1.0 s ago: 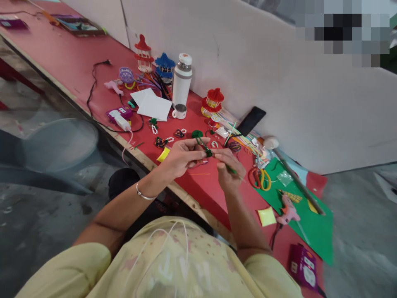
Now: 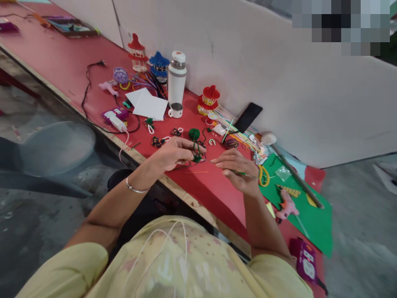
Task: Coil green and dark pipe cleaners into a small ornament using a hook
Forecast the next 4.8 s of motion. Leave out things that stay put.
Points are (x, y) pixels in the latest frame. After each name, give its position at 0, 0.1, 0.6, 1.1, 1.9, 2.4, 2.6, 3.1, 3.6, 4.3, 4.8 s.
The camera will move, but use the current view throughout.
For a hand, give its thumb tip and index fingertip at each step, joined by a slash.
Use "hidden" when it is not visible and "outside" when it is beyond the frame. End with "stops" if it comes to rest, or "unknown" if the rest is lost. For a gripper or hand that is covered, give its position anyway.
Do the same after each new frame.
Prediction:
green crochet hook: (234, 172) (235, 170) (227, 165) (222, 166) (230, 156) (221, 168) (216, 174) (224, 165) (220, 155) (213, 167) (225, 165)
small dark green yarn ornament: (197, 158) (198, 160) (208, 155) (208, 152) (202, 153) (201, 149) (201, 149) (199, 150) (204, 153) (204, 147) (200, 147)
left hand: (194, 160)/(205, 154) (196, 161)/(206, 155) (210, 156)/(210, 146) (207, 155)/(207, 141) (200, 152)/(201, 148) (200, 151)/(202, 141) (205, 151)/(203, 140) (198, 151)/(201, 142) (202, 153)/(208, 145) (207, 147)/(203, 135) (200, 148)/(201, 141)
right hand: (220, 173)/(216, 167) (221, 172)/(217, 167) (219, 160)/(214, 154) (214, 161)/(211, 154) (223, 155)/(215, 154) (208, 164)/(204, 158) (203, 165)/(201, 158) (212, 166)/(206, 159) (226, 150)/(216, 150) (205, 160)/(203, 152) (211, 165)/(210, 156)

